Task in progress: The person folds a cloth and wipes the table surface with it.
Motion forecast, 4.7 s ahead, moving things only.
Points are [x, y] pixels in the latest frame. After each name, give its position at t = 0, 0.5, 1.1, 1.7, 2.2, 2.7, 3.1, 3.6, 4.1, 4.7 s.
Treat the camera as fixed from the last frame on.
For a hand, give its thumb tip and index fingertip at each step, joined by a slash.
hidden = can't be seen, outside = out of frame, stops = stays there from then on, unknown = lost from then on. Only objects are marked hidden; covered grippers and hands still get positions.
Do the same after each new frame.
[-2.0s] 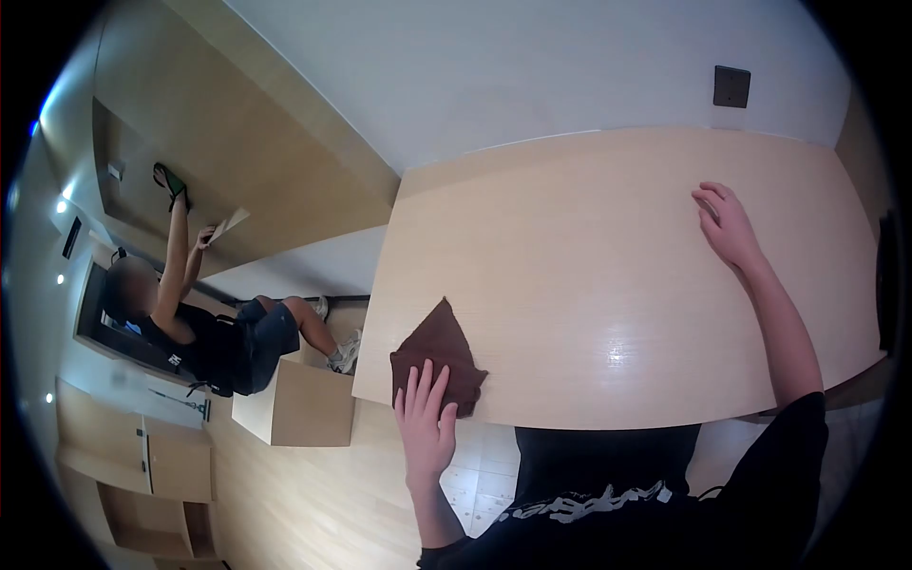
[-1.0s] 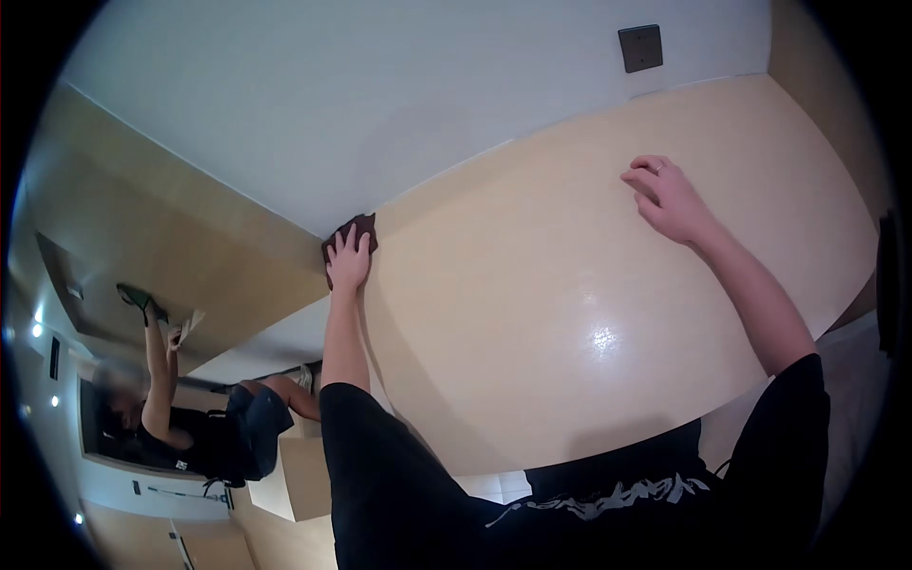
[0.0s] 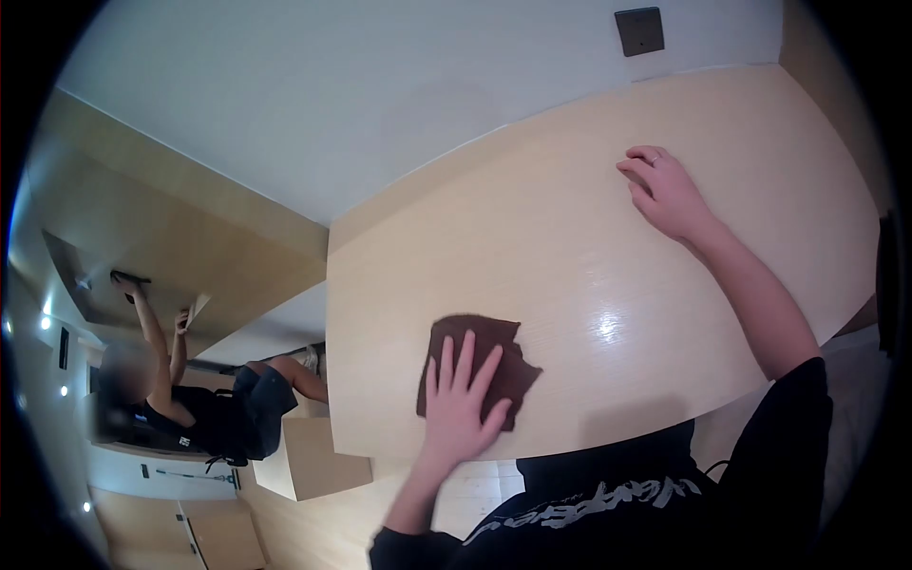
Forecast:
brown cloth: [476, 372] [467, 170] [549, 332] [566, 376] [536, 142] [589, 229] [629, 379] [580, 168] [568, 123] [569, 121]
left hand: [502, 398]/[493, 346] [496, 159]/[472, 142] [571, 387]/[573, 326] [598, 422]/[600, 356] [570, 134]/[546, 113] [614, 265]/[608, 209] [637, 451]/[671, 393] [612, 174]/[597, 140] [594, 114]/[568, 97] [517, 200]/[513, 190]
right hand: [639, 186]/[628, 167] [636, 181]/[628, 168] [641, 194]/[633, 179] [638, 178]/[630, 164] [634, 181]/[626, 165] [638, 184]/[630, 158] [638, 179]/[630, 168] [652, 148]/[637, 131] [639, 161]/[628, 144] [551, 110]/[574, 95]

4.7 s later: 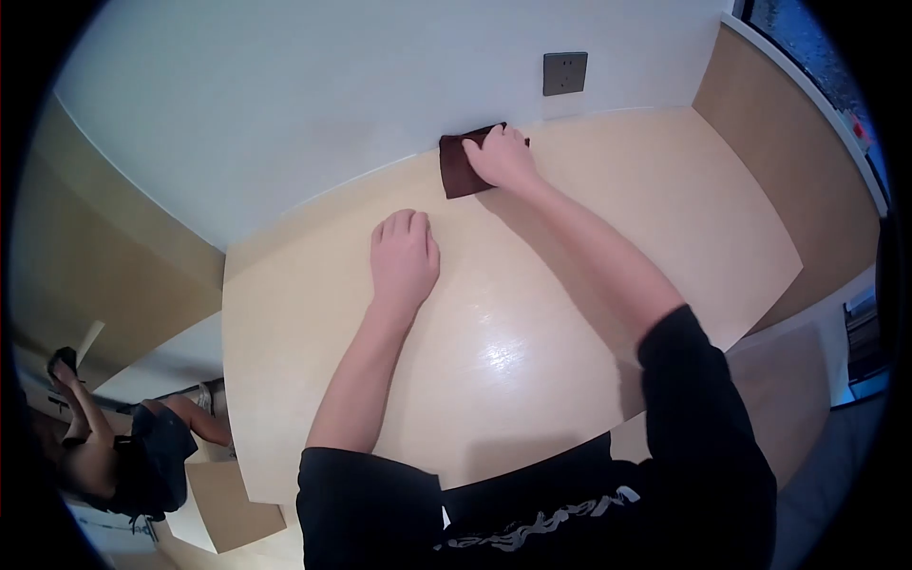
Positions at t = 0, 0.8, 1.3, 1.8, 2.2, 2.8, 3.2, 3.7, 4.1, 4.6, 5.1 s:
brown cloth: [479, 160] [552, 375] [536, 267] [500, 155] [584, 338] [575, 242] [542, 144] [583, 249] [625, 346] [579, 170] [572, 144]
left hand: [424, 235]/[420, 224] [431, 241]/[435, 231] [527, 495]/[532, 484] [508, 494]/[506, 487] [515, 498]/[511, 494] [514, 502]/[513, 493] [498, 502]/[501, 488] [510, 497]/[513, 485] stops
right hand: [464, 148]/[486, 135] [541, 417]/[543, 362] [515, 271]/[531, 225] [476, 147]/[513, 130] [573, 371]/[579, 315] [555, 248]/[571, 204] [517, 132]/[552, 119] [568, 261]/[581, 219] [606, 370]/[625, 314] [554, 170]/[574, 141] [545, 138]/[572, 119]

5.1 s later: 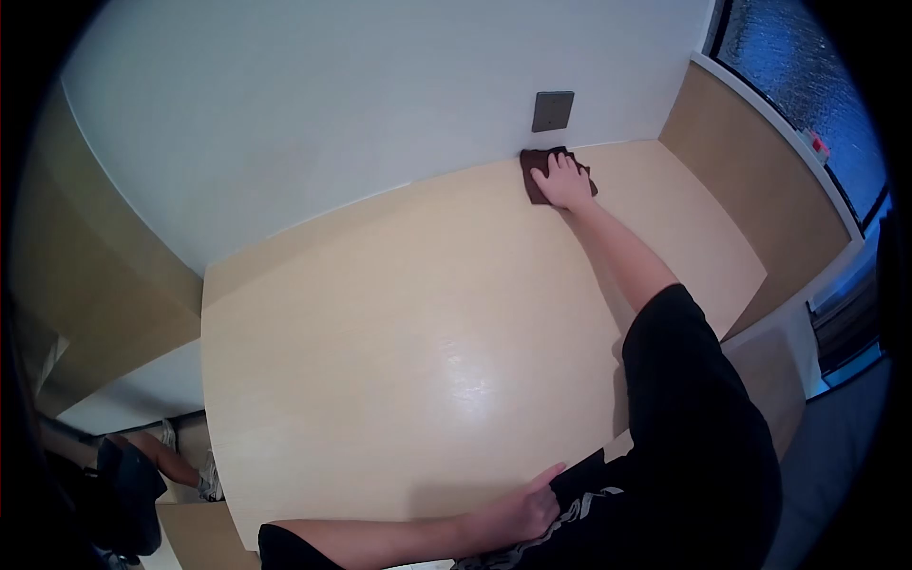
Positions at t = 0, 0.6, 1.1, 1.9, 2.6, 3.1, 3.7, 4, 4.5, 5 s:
brown cloth: [556, 177] [640, 361] [607, 257] [577, 173] [635, 357] [570, 203] [558, 193] [592, 312] [568, 312] [516, 225]
left hand: [536, 508]/[531, 502] [535, 506]/[532, 500] [536, 507]/[535, 499] [539, 515]/[538, 496] [552, 468]/[567, 425] [541, 448]/[545, 396] stops
right hand: [532, 171]/[556, 154] [629, 399]/[636, 343] [593, 266]/[597, 225] [557, 168]/[576, 151] [620, 387]/[625, 330] [549, 206]/[559, 177] [538, 195]/[549, 172] [578, 340]/[578, 286] [554, 335]/[545, 279] [495, 237]/[497, 202]

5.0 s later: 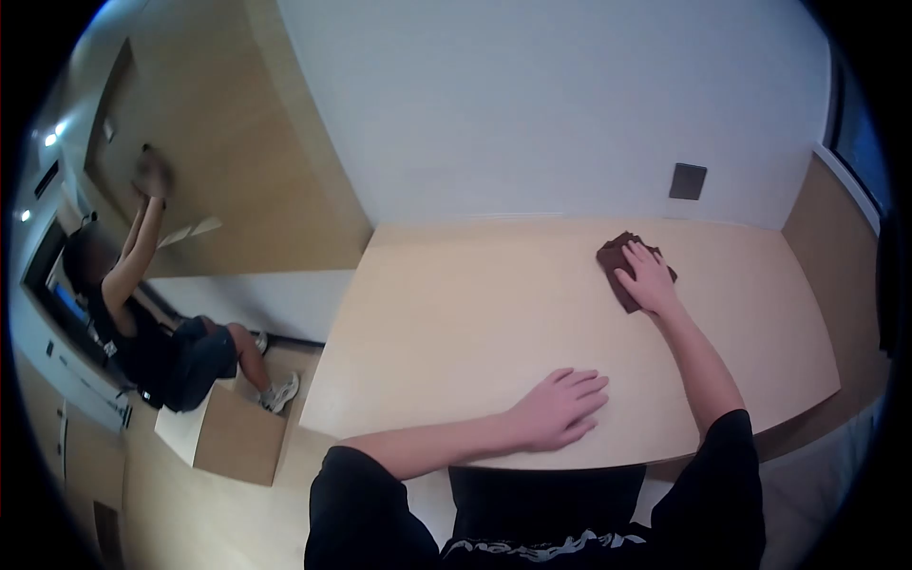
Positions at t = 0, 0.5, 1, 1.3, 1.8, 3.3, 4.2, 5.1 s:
brown cloth: [636, 269] [632, 276] [617, 300] [613, 335] [598, 362] [581, 405] [698, 319] [576, 418]
left hand: [589, 422]/[603, 390] [593, 391]/[596, 358] [600, 382]/[601, 350] [603, 373]/[599, 340] [601, 415]/[598, 368] [600, 458]/[592, 418] [586, 435]/[576, 413] [482, 432]/[480, 421]
right hand: [617, 274]/[627, 248] [615, 283]/[624, 255] [597, 310]/[605, 278] [589, 336]/[595, 303] [680, 303]/[674, 299] [583, 381]/[565, 369] [692, 309]/[697, 296] [538, 428]/[552, 384]

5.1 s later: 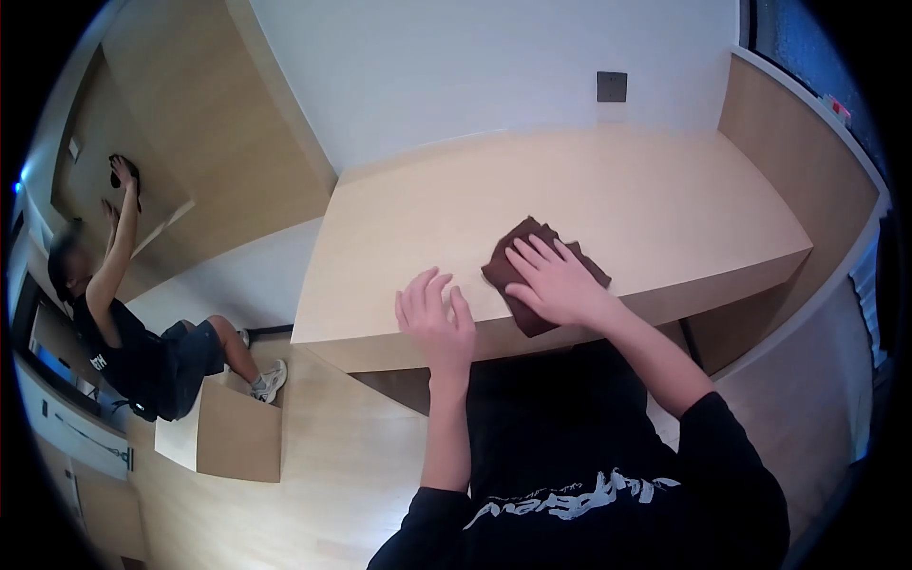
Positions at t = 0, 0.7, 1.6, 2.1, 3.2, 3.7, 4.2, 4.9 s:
brown cloth: [544, 275] [525, 262] [506, 215] [504, 279] [451, 245] [451, 263] stops
left hand: [456, 292]/[452, 279] [467, 313]/[467, 300] [466, 302]/[470, 291] [468, 305]/[465, 295] [483, 256]/[461, 228] [485, 288]/[469, 261] outside outside
right hand: [511, 289]/[514, 250] [502, 275]/[500, 242] [478, 213]/[489, 203] [482, 296]/[467, 266] [525, 192]/[520, 185] stops

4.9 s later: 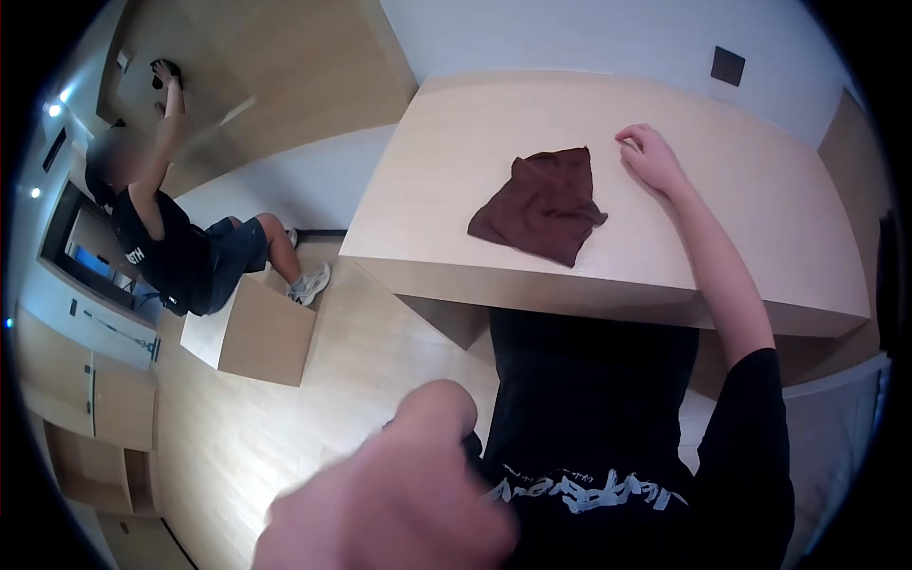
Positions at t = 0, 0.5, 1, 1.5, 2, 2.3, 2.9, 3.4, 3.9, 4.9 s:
brown cloth: [543, 207] [543, 166] [537, 234] [413, 177] [397, 239] [395, 228] [447, 179] [495, 225] [493, 146] [610, 220]
left hand: outside [589, 180]/[572, 143] [560, 278]/[558, 226] [439, 169]/[423, 146] [419, 249]/[402, 213] [425, 223]/[407, 189] [485, 182]/[465, 148] [536, 227]/[526, 186] [534, 140]/[508, 118] [583, 204]/[567, 159]
right hand: [626, 147]/[621, 137] [626, 148]/[622, 139] [629, 147]/[624, 138] [631, 148]/[625, 138] [629, 152]/[623, 142] [629, 153]/[623, 143] [627, 150]/[621, 139] [627, 150]/[622, 141] [627, 154]/[622, 145] [608, 147]/[598, 130]

